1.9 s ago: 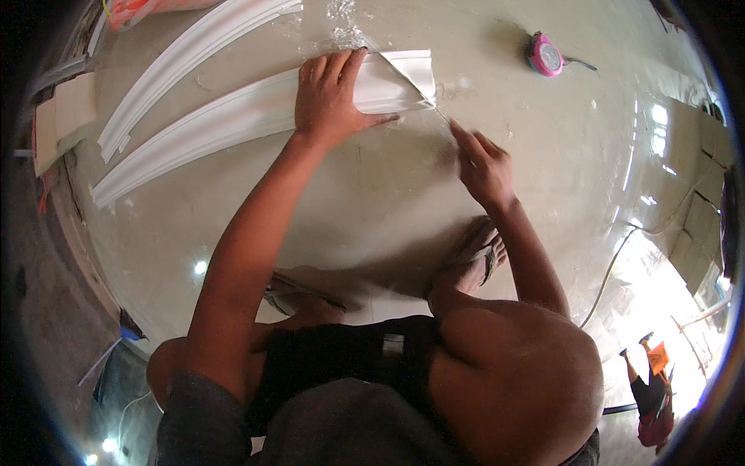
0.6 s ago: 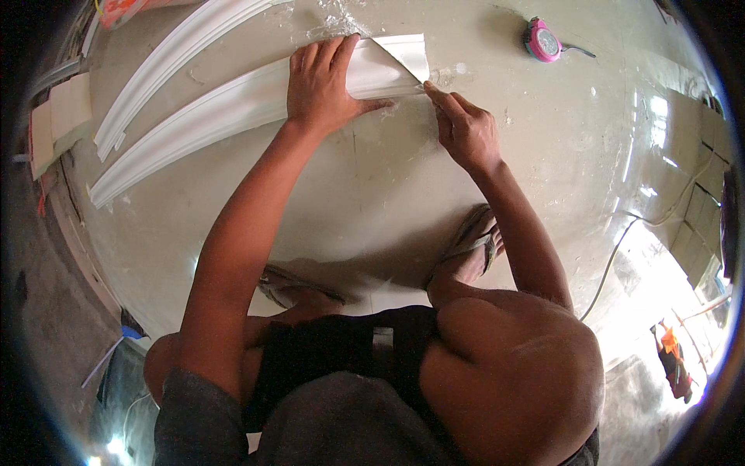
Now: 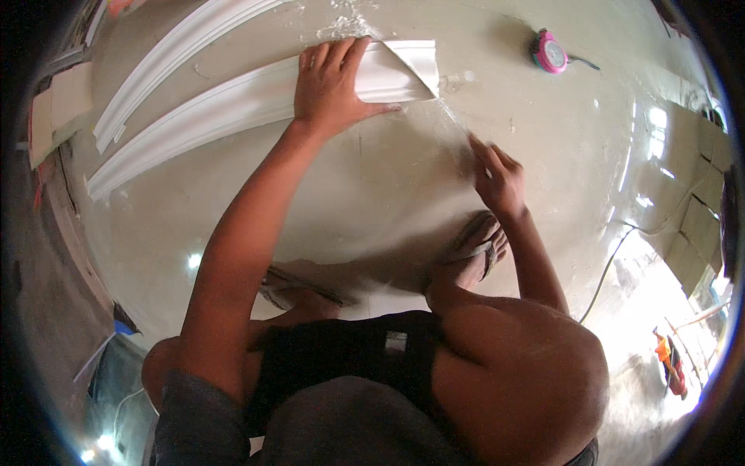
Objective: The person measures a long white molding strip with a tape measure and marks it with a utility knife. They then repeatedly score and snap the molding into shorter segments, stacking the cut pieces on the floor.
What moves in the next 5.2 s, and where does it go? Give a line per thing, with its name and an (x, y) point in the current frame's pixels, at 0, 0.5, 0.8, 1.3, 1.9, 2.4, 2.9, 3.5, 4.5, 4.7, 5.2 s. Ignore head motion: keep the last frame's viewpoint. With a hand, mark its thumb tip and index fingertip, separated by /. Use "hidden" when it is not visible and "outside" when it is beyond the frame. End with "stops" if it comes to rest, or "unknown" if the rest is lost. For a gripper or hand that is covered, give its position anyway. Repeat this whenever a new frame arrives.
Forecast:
thin metal saw blade: (431, 93) (443, 102) (388, 50) (386, 49) (432, 94) (436, 101) (438, 103) (408, 73) (352, 68) (397, 88) (394, 85)
left hand: (392, 105)/(367, 38) (392, 103)/(370, 37) (390, 105)/(366, 38) (392, 106)/(367, 39) (388, 102)/(366, 37) (387, 102)/(365, 36) (389, 101)/(367, 36) (385, 100)/(363, 37) (336, 96)/(324, 45) (331, 92)/(320, 38) (333, 93)/(321, 37)
right hand: (476, 155)/(466, 129) (484, 162)/(473, 140) (452, 121)/(439, 96) (447, 119)/(434, 93) (477, 161)/(468, 135) (478, 169)/(471, 138) (477, 170)/(471, 143) (457, 140)/(450, 111) (417, 129)/(409, 112) (438, 154)/(431, 127) (440, 156)/(431, 126)

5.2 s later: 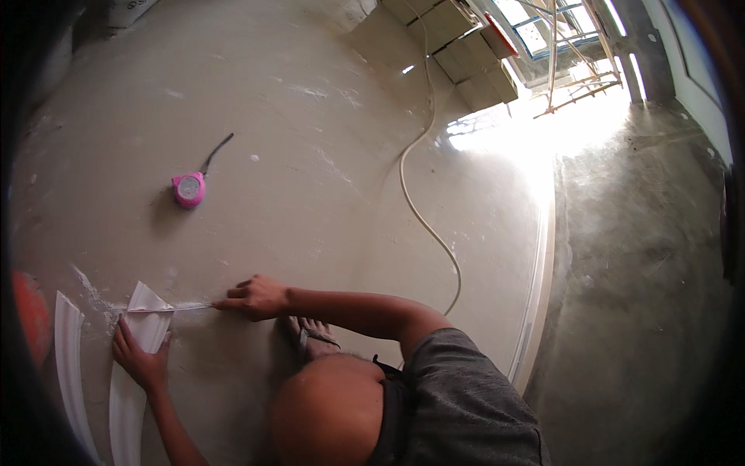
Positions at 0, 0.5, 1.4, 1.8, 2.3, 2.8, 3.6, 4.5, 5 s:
thin metal saw blade: (170, 309) (178, 307) (186, 291) (161, 298) (179, 297) (150, 299) (157, 297) (180, 292) (158, 297)
left hand: (159, 339)/(119, 317) (168, 338)/(122, 317) (179, 326)/(127, 305) (177, 328)/(124, 307) (172, 328)/(120, 307) (177, 329)/(124, 309) (179, 328)/(125, 307) (176, 326)/(124, 305) (172, 328)/(120, 306)
right hand: (236, 312)/(211, 305) (247, 312)/(219, 304) (254, 296)/(224, 292) (238, 298)/(206, 292) (242, 292)/(223, 291) (211, 299)/(206, 296) (220, 298)/(213, 294) (243, 290)/(235, 286) (220, 294)/(212, 291)

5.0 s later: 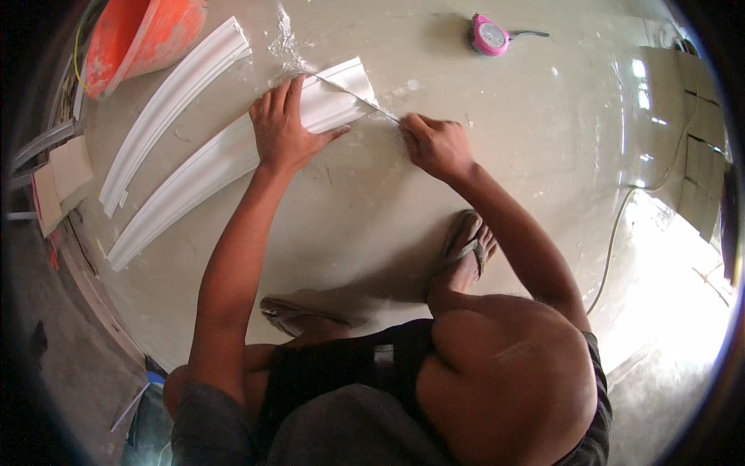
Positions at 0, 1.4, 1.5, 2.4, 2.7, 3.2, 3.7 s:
thin metal saw blade: (352, 94) (367, 102) (381, 109) (384, 111) (329, 82) (325, 79) (477, 121)
left hand: (340, 129)/(303, 75) (341, 127)/(302, 76) (343, 127)/(305, 75) (340, 127)/(303, 73) (342, 128)/(304, 76) (341, 129)/(302, 76) (302, 130)/(264, 81)
right hand: (418, 138)/(414, 129) (425, 142)/(428, 138) (436, 147)/(438, 144) (442, 147)/(441, 141) (405, 129)/(405, 124) (402, 123)/(404, 118) (497, 189)/(498, 182)

